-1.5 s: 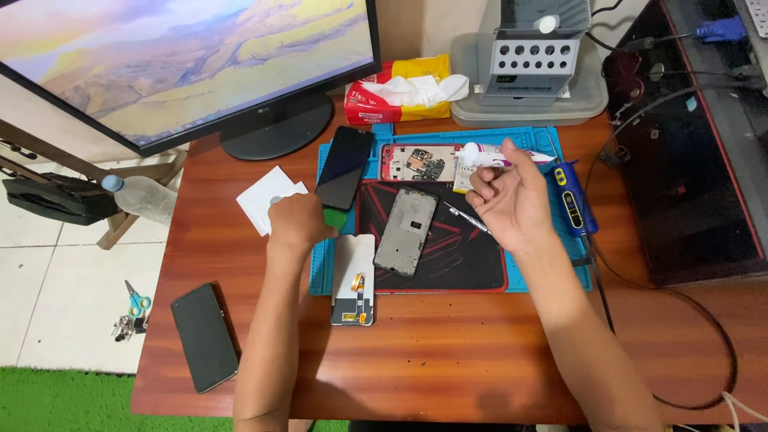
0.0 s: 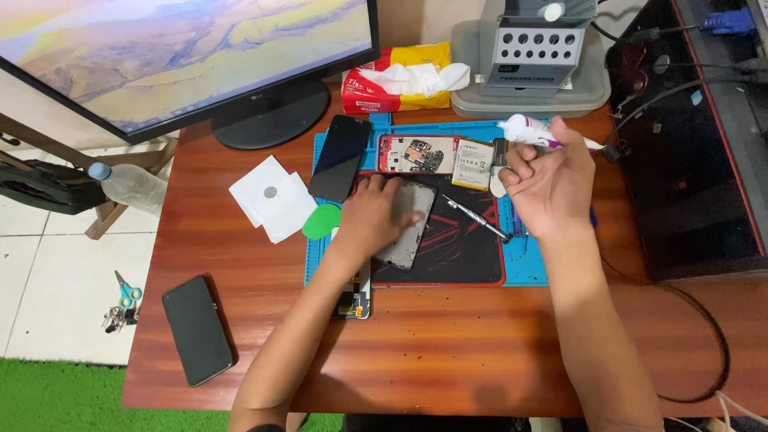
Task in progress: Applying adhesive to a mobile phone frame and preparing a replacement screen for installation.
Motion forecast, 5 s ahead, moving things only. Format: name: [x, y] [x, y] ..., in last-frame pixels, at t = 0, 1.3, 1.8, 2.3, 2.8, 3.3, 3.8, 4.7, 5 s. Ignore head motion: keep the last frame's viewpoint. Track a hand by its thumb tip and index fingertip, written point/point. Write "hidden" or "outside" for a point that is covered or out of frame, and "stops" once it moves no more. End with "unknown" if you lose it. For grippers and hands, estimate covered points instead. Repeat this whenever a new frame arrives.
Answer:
white and purple glue tube: [546, 133] [554, 132] [543, 135] [515, 150] [504, 164] stops
grey metal phone frame: [406, 224] [428, 252] [424, 263] stops
left hand: [416, 217]/[399, 182] [422, 233]/[436, 199] [409, 207]/[417, 188] [418, 187]/[413, 169] [425, 193]/[415, 174] stops
right hand: [557, 119]/[537, 139] [568, 119]/[548, 138] [552, 120]/[532, 138] [510, 141]/[485, 144] [512, 154]/[463, 159] stops

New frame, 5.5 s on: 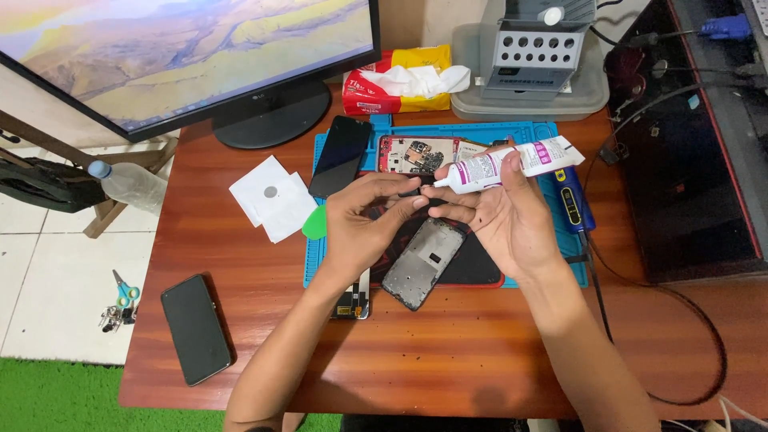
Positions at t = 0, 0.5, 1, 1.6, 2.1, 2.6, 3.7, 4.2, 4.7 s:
white and purple glue tube: [511, 164] [504, 171] [488, 183] [481, 194] [475, 197] [479, 193] [395, 201] [358, 178] [359, 181]
small black tube cap: [412, 191] [417, 195] [413, 187] [402, 183] [397, 190] [405, 199] [396, 246] hidden hidden
left hand: [424, 195]/[417, 178] [426, 197]/[422, 183] [411, 192]/[413, 175] [393, 183]/[402, 177] [404, 194]/[408, 172] [407, 203]/[417, 194] [347, 175]/[332, 154] [352, 191]/[326, 147] [350, 193]/[327, 153]
right hand: [518, 157]/[471, 158] [497, 170]/[470, 164] [472, 189]/[458, 166] [450, 204]/[454, 169] [447, 206]/[449, 175] [454, 204]/[452, 176] [389, 205]/[417, 173] [353, 189]/[364, 163] [353, 190]/[363, 168]

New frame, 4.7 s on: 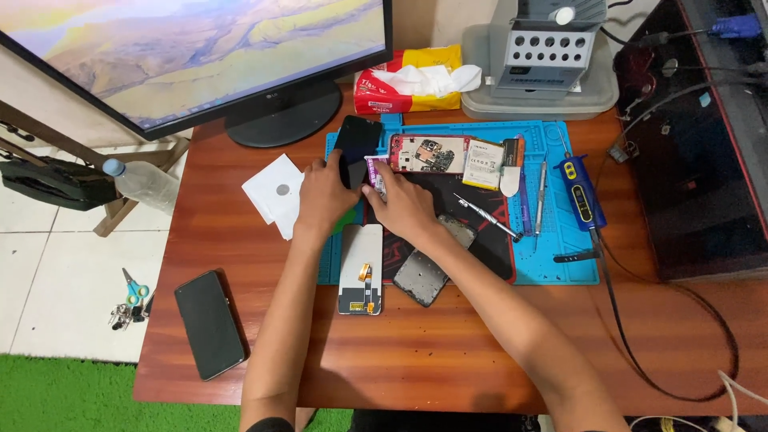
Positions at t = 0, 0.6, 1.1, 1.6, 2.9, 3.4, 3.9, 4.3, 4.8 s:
white and purple glue tube: [377, 178] [387, 191] stops
grey metal phone frame: [433, 260] [433, 260] [433, 260] [433, 260] [414, 146] [359, 121] [437, 150] [432, 171] [452, 175]
replacement screen with orange flex cable: [360, 269] [360, 269] [367, 267] [518, 119] [496, 165] [534, 137] [516, 135] [523, 142] [523, 149]
left hand: [363, 192]/[340, 152] [359, 248]/[356, 228] [365, 248]/[357, 229] [445, 238]/[423, 223] [416, 190]/[362, 99] [336, 118]/[302, 46] [433, 141]/[413, 78] [464, 163]/[445, 105] [488, 187]/[479, 134]
right hand: [367, 188]/[377, 166] [388, 251]/[395, 238] [372, 265]/[379, 249] [539, 92]/[533, 99] [498, 132]/[477, 129] [546, 98]/[514, 75] [511, 128]/[527, 63] [526, 145]/[549, 66] [525, 146]/[533, 73]

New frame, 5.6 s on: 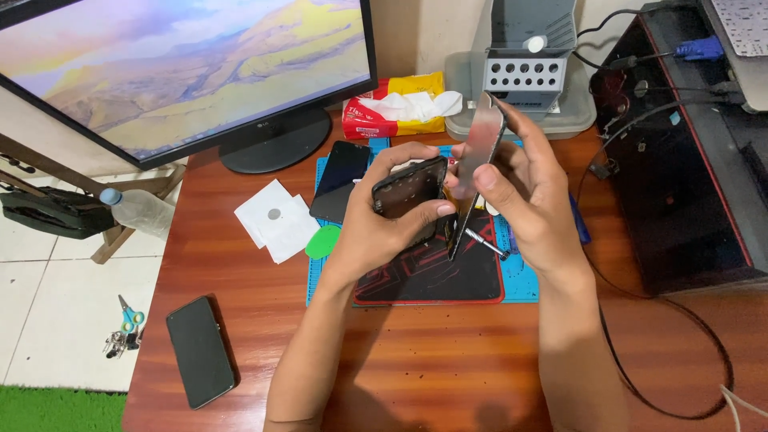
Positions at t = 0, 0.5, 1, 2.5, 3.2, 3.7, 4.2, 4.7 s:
grey metal phone frame: [412, 198] [411, 200] [411, 196] [398, 189] [397, 185] [411, 195] [426, 195] [427, 196]
replacement screen with orange flex cable: [475, 174] [484, 168] [475, 158] [454, 190] [441, 192] [436, 190] [437, 195] [432, 196]
left hand: [450, 206]/[433, 155] [449, 204]/[437, 158] [449, 194]/[431, 147] [371, 140]/[388, 117] [365, 152]/[391, 117] [410, 161]/[431, 128] [428, 175]/[435, 130] [435, 191]/[428, 132]
right hand: [480, 171]/[489, 103] [494, 163]/[497, 108] [481, 156]/[502, 97] [435, 187]/[474, 143] [413, 192]/[461, 146] [418, 198]/[443, 119] [423, 201]/[443, 125] [424, 210]/[433, 149]

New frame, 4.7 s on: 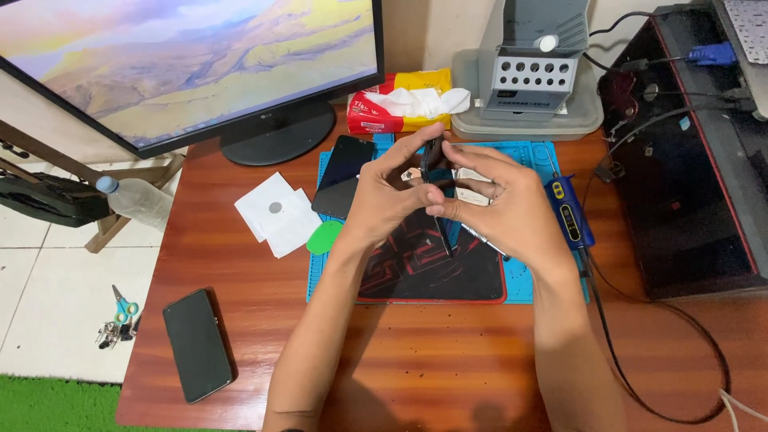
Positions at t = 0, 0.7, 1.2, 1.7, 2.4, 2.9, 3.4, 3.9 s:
grey metal phone frame: [438, 194] [440, 165] [457, 145] [436, 135] [386, 143] [437, 171] [392, 147] [390, 148]
replacement screen with orange flex cable: [442, 194] [444, 165] [457, 147] [436, 137] [388, 144] [437, 172] [393, 148] [391, 150]
left hand: [446, 189]/[440, 129] [428, 152]/[414, 111] [434, 161]/[430, 130] [420, 158]/[411, 130] [380, 137]/[350, 111] [447, 168]/[438, 140] [403, 143]/[385, 115] [393, 138]/[377, 112]
right hand: [434, 209]/[445, 146] [439, 182]/[430, 153] [470, 147]/[462, 131] [451, 165]/[451, 140] [435, 173]/[434, 176] [459, 153]/[458, 147] [539, 412]/[515, 396] [458, 157]/[456, 157]

